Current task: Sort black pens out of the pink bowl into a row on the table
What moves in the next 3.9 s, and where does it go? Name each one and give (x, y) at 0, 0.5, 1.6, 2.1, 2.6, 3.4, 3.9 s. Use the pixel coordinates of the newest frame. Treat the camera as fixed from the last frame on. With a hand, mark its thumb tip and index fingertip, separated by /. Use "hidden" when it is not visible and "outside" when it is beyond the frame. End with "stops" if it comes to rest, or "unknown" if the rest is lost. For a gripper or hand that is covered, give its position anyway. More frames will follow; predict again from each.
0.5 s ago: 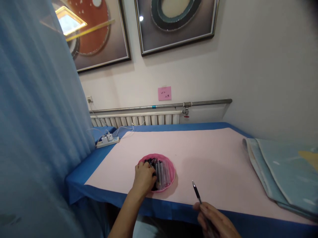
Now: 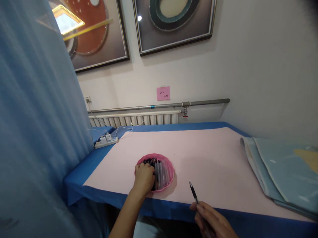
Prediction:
black pen with clear barrel: hidden (197, 200) (198, 208) (205, 207) (203, 207) (202, 208) (205, 207)
left hand: (153, 174)/(155, 173) (151, 169)/(155, 169) (188, 209)/(186, 206) (190, 222)/(187, 218) (188, 218)/(184, 220) (189, 218)/(184, 221) (180, 204)/(190, 226)

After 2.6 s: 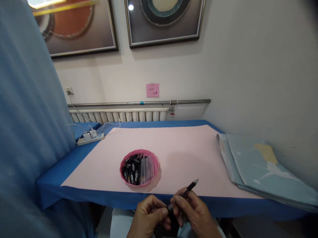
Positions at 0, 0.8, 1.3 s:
left hand: (168, 207)/(165, 209) (169, 207)/(164, 210) (162, 195)/(170, 213)

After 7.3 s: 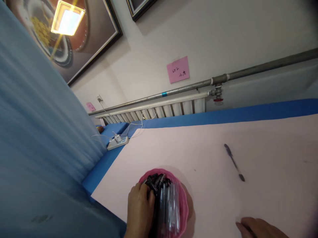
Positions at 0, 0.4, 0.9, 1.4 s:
thin black pen refill: hidden (144, 211) (142, 224) (143, 224)
left hand: (149, 189)/(152, 193) (143, 197)/(143, 205) (141, 214)/(144, 221) (142, 214)/(145, 222)

